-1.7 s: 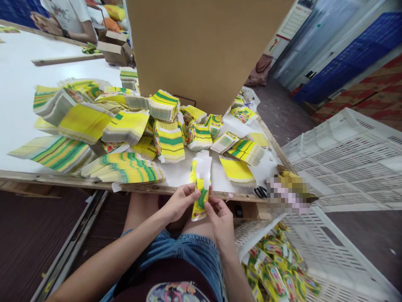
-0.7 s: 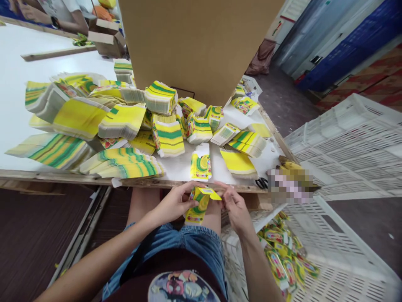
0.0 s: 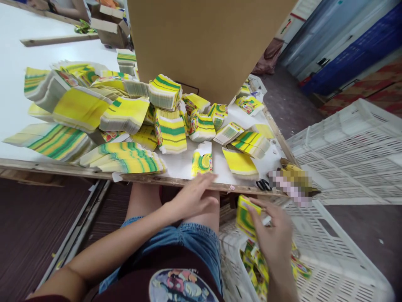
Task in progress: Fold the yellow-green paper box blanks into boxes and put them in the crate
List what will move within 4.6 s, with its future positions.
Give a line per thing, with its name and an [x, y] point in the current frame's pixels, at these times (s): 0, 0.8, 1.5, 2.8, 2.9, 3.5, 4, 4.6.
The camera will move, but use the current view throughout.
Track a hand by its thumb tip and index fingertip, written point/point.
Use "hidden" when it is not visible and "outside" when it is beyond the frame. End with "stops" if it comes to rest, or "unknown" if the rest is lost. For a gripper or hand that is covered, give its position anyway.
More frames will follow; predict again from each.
yellow-green paper box: [202, 162] [208, 177] [204, 192] [204, 206] [208, 210] hidden hidden hidden
yellow-green paper box: hidden hidden hidden [205, 162] [205, 162] [207, 163] [210, 184] [211, 201]
left hand: [216, 202]/[218, 178] [205, 177]/[213, 171] [203, 182]/[201, 184] [207, 206]/[209, 185] [210, 209]/[211, 185] [210, 196]/[213, 176] [208, 182]/[215, 181] [208, 199]/[206, 182]
right hand: [245, 205]/[246, 198] [213, 183]/[213, 180] [207, 192]/[208, 188] [207, 195]/[207, 187] [209, 194]/[209, 188] [217, 172]/[219, 173] [211, 190]/[210, 187] [218, 192]/[217, 184]

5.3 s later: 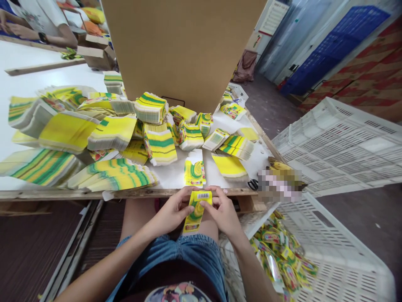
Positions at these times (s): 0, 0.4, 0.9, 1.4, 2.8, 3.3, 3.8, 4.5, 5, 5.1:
yellow-green paper box: [197, 211] [210, 218] hidden hidden hidden hidden hidden hidden hidden hidden
yellow-green paper box: [195, 170] [195, 170] [196, 169] [197, 187] [194, 212] [196, 218] [230, 229] hidden hidden hidden
yellow-green paper box: hidden hidden hidden hidden [195, 170] [195, 170] [195, 170] [194, 169] [201, 173] [198, 187]
left hand: [199, 209]/[202, 191] [210, 211]/[210, 194] [204, 200]/[204, 178] [195, 183]/[204, 179] [199, 209]/[201, 192] [202, 211]/[203, 193] [233, 220]/[232, 201] [208, 192]/[203, 173] [195, 181]/[195, 171] [195, 183]/[202, 178]
right hand: [201, 202]/[203, 191] [219, 200]/[215, 196] [205, 181]/[206, 181] [204, 193]/[205, 190] [212, 195]/[204, 192] [202, 201]/[201, 196] [235, 209]/[236, 206] [243, 203]/[245, 200] [209, 181]/[210, 178] [208, 189]/[207, 187]

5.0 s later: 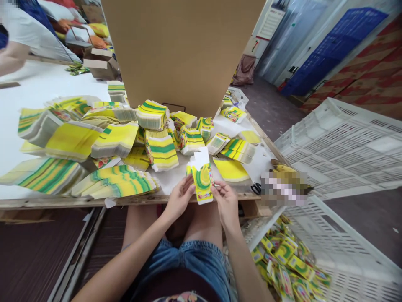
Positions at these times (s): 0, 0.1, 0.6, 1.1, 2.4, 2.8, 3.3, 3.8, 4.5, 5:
yellow-green paper box: [202, 179] [199, 193] [198, 200] [201, 217] [247, 229] hidden hidden hidden hidden hidden
yellow-green paper box: hidden hidden hidden [196, 174] [196, 174] [197, 174] [200, 195] [202, 203] [203, 223] [204, 223]
left hand: [196, 187]/[197, 176] [196, 189]/[204, 183] [197, 194]/[201, 195] [200, 213]/[198, 195] [218, 213]/[218, 194] [202, 200]/[204, 186] [197, 192]/[205, 189] [200, 198]/[192, 183] [203, 216]/[205, 199] [205, 216]/[205, 199]
right hand: [211, 187]/[212, 183] [210, 195]/[209, 192] [203, 207]/[202, 206] [208, 208]/[207, 199] [245, 215]/[245, 212] [206, 184]/[206, 186] [207, 200]/[207, 197] [206, 205]/[209, 194] [220, 204]/[213, 199] [208, 209]/[206, 198]

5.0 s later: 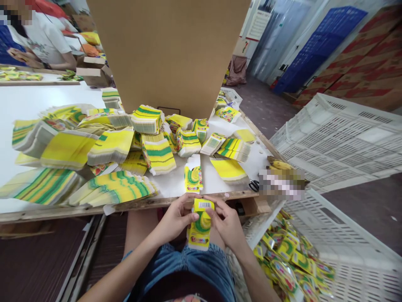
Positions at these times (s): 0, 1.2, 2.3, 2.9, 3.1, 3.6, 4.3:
yellow-green paper box: [193, 176] [193, 174] [198, 211] [199, 223] [198, 221] [215, 229] hidden
left hand: [203, 216]/[202, 199] [194, 195]/[194, 181] [198, 210]/[195, 193] [200, 218]/[195, 202] [202, 217]/[198, 202] [210, 214]/[207, 198] [191, 189]/[191, 177]
right hand: [207, 209]/[204, 198] [201, 181]/[203, 181] [206, 206]/[205, 196] [212, 209]/[203, 200] [205, 209]/[203, 199] [227, 210]/[226, 208] [202, 180]/[202, 178]

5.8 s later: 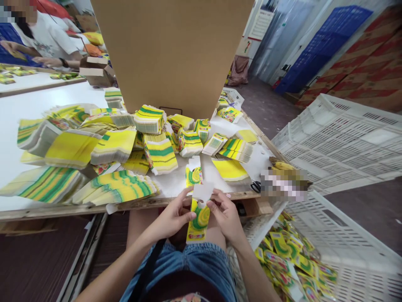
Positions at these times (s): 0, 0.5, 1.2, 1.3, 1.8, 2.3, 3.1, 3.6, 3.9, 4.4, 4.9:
yellow-green paper box: [194, 174] [194, 174] [194, 176] [194, 177] [194, 175] [197, 193] [197, 198] [200, 225] [198, 220] [199, 220] hidden
left hand: [200, 214]/[199, 189] [200, 214]/[202, 197] [197, 194]/[200, 185] [196, 194]/[200, 184] [195, 195]/[201, 184] [193, 191]/[200, 184] [195, 197]/[193, 187] [198, 218]/[196, 198] [198, 216]/[199, 195] [200, 215]/[201, 196] [197, 198]/[198, 188]
right hand: [209, 200]/[204, 190] [202, 209]/[203, 200] [222, 194]/[222, 192] [207, 185]/[207, 183] [200, 184]/[202, 179] [204, 192]/[203, 191] [201, 201]/[203, 200] [207, 205]/[204, 209] [211, 201]/[204, 194] [202, 206]/[201, 196] [230, 208]/[231, 201]

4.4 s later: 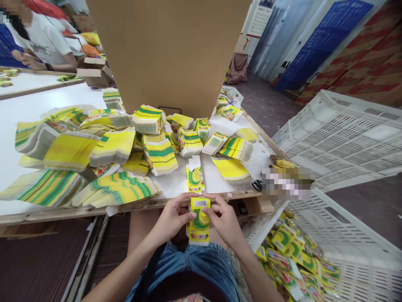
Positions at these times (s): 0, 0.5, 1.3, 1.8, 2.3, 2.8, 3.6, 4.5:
yellow-green paper box: [195, 176] [195, 176] [197, 198] [197, 200] [201, 229] [201, 218] hidden hidden
yellow-green paper box: hidden hidden hidden hidden [195, 175] [195, 175] [195, 177] [198, 199]
left hand: [200, 215]/[202, 196] [198, 198]/[199, 188] [189, 191]/[200, 191] [194, 198]/[192, 190] [199, 225]/[198, 198] [202, 217]/[204, 197] [197, 196]/[200, 185] [197, 202]/[203, 194]
right hand: [203, 206]/[201, 196] [231, 207]/[232, 200] [204, 196]/[204, 194] [202, 203]/[202, 201] [209, 206]/[206, 211] [204, 209]/[205, 197] [219, 193]/[219, 189] [203, 204]/[200, 198]

